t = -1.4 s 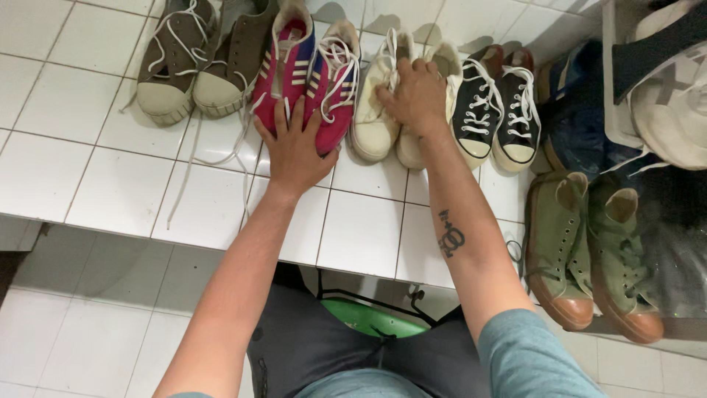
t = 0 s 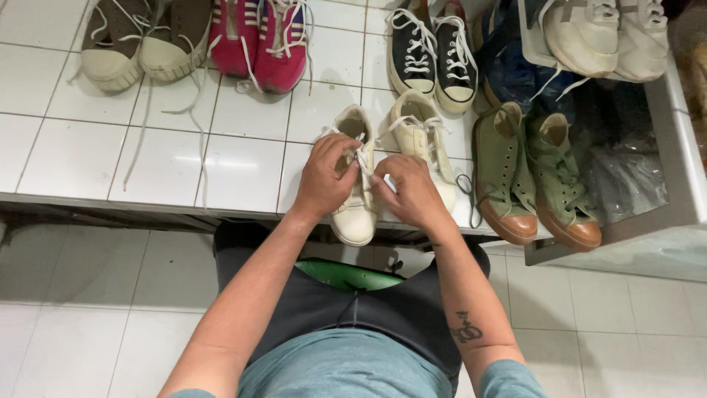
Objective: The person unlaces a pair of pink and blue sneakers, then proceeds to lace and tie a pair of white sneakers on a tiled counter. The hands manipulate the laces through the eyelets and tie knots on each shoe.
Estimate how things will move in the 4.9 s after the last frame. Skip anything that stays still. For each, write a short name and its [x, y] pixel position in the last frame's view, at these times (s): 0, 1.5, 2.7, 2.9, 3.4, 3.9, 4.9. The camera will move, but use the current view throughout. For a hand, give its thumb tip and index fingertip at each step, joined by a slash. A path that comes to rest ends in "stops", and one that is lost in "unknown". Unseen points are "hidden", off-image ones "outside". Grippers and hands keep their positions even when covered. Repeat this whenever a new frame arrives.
white shoelace: [362, 164] [360, 140] [373, 152] [372, 153] [357, 163] [362, 174] [370, 167]
left hand: [356, 163]/[358, 145] [363, 162]/[353, 143] [345, 167]/[366, 143] [351, 162]/[373, 133] [344, 160]/[356, 151] [338, 161]/[350, 151] [349, 168]/[357, 155]
right hand: [376, 180]/[380, 176] [371, 131]/[366, 130] [381, 157]/[389, 159] [375, 158]/[381, 158] [364, 168]/[370, 166] [383, 175]/[381, 173] [401, 156]/[400, 156]

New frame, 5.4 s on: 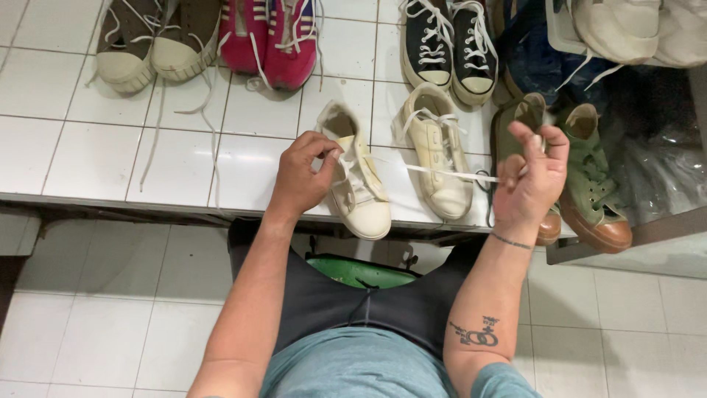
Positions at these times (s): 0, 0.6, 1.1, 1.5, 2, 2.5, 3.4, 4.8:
cream white sneaker: [353, 171] [352, 178] [363, 175] [370, 173] [370, 170] [369, 171] [365, 175] [356, 171]
white shoelace: [431, 171] [353, 174] [355, 156] [355, 148] [359, 155] [357, 158] [362, 165] [309, 149]
left hand: [335, 153]/[340, 149] [329, 175]/[332, 165] [355, 164]/[343, 144] [362, 156]/[348, 135] [357, 158]/[353, 140] [345, 145]/[347, 149] [361, 160]/[364, 163] [265, 91]/[264, 95]
right hand: [532, 138]/[539, 126] [384, 159]/[382, 138] [363, 156]/[366, 141] [365, 139]/[365, 144] [367, 137]/[373, 147] [365, 138]/[370, 148] [371, 137]/[375, 141] [371, 138]/[378, 143]

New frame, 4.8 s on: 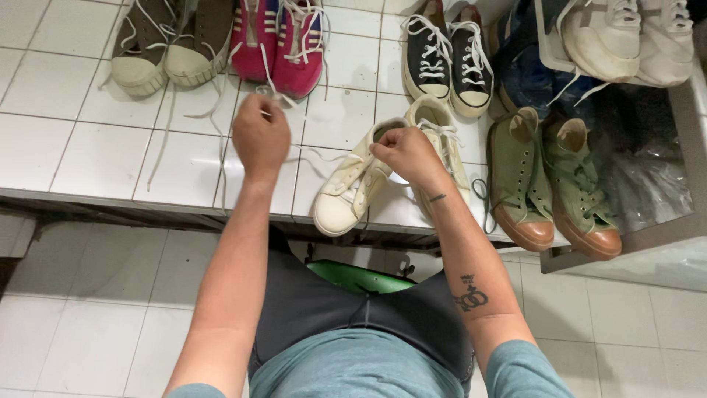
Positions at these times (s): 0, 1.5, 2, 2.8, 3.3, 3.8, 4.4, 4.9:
cream white sneaker: [357, 180] [361, 181] [367, 182] [364, 180] [380, 181] stops
white shoelace: [313, 158] [347, 157] [365, 178] [363, 174] [370, 176] [380, 164] [391, 157] [371, 177]
left hand: [272, 102]/[271, 105] [310, 134]/[317, 139] [364, 157]/[362, 141] [335, 150]/[363, 122] [358, 170]/[363, 164] [354, 172]/[361, 166] stops
right hand: [372, 149]/[378, 154] [386, 143]/[394, 162] [391, 136]/[391, 162] [382, 163]/[390, 162] [383, 180]/[377, 171] [398, 154]/[393, 137] [430, 128]/[424, 120] [380, 171]/[378, 163]

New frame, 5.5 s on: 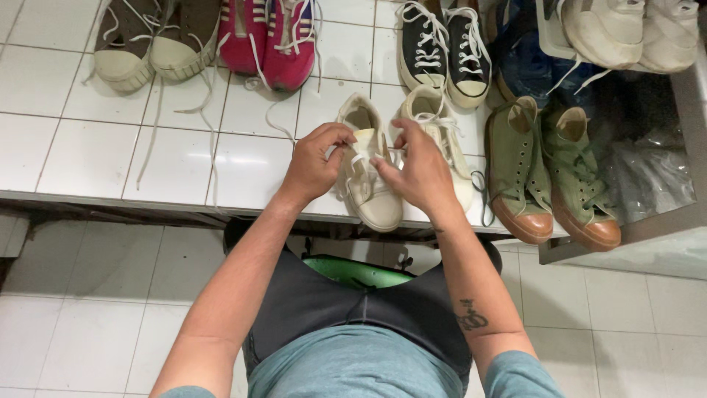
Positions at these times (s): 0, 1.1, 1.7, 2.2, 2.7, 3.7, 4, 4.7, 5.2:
white shoelace: [363, 161] [385, 152] [395, 114] [389, 155] [383, 172] [394, 183] [382, 178] [397, 174] [402, 153]
left hand: [343, 150]/[352, 139] [387, 178]/[378, 159] [381, 182]/[377, 170] [386, 149]/[378, 150] [382, 147]/[372, 152] [376, 150]/[370, 158] [380, 154]/[371, 161] [373, 143]/[365, 152] [373, 142]/[365, 154]
right hand: [378, 162]/[398, 125] [388, 150]/[393, 141] [420, 81]/[430, 73] [384, 167]/[386, 165] [391, 182]/[395, 182] [412, 193]/[411, 199] [392, 174]/[400, 178] [431, 151]/[452, 139] [437, 149]/[432, 150]

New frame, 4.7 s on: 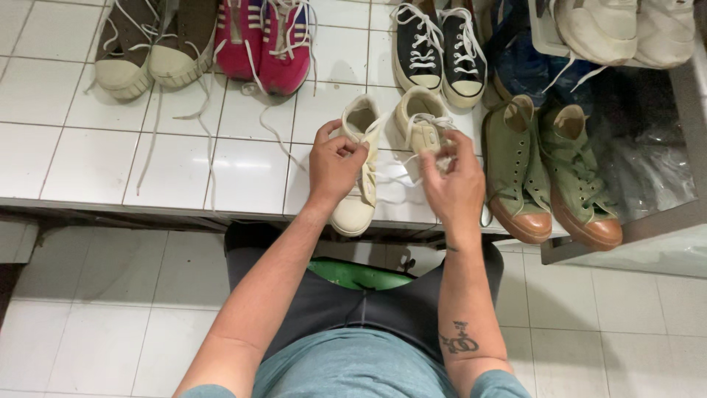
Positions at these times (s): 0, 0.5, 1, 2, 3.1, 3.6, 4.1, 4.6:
white shoelace: [389, 177] [392, 157] [385, 182] [359, 185] [352, 179] [333, 183] [304, 181] [300, 182]
left hand: [366, 147]/[358, 156] [366, 146]/[358, 158] [349, 152]/[351, 145] [348, 174]/[342, 170] [356, 175]/[351, 175] [288, 193]/[306, 195] [222, 173]/[238, 158] [191, 179]/[176, 163]
right hand: [423, 153]/[445, 140] [428, 152]/[424, 152] [433, 144]/[451, 128] [366, 139]/[373, 142] [367, 141]/[375, 145] [372, 143]/[379, 144] stops

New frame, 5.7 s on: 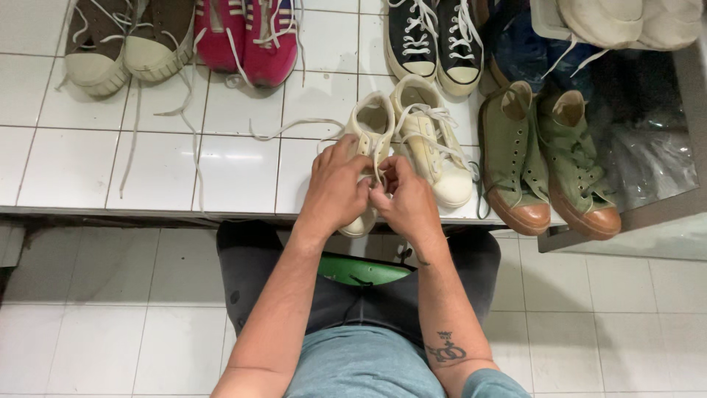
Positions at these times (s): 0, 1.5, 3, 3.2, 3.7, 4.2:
cream white sneaker: [366, 161] [372, 153] [375, 150] stops
white shoelace: [378, 166] [366, 162] [367, 161] [405, 152] [371, 163] [437, 158]
left hand: [370, 181]/[372, 165] [353, 148]/[348, 128] [353, 156]/[356, 149] [353, 156]/[357, 149] [355, 156]/[359, 146] [349, 154]/[354, 149]
right hand: [375, 183]/[384, 166] [383, 169]/[382, 156] [389, 143]/[388, 147] [470, 121]/[460, 124] [378, 167]/[378, 159] [514, 133]/[506, 125]

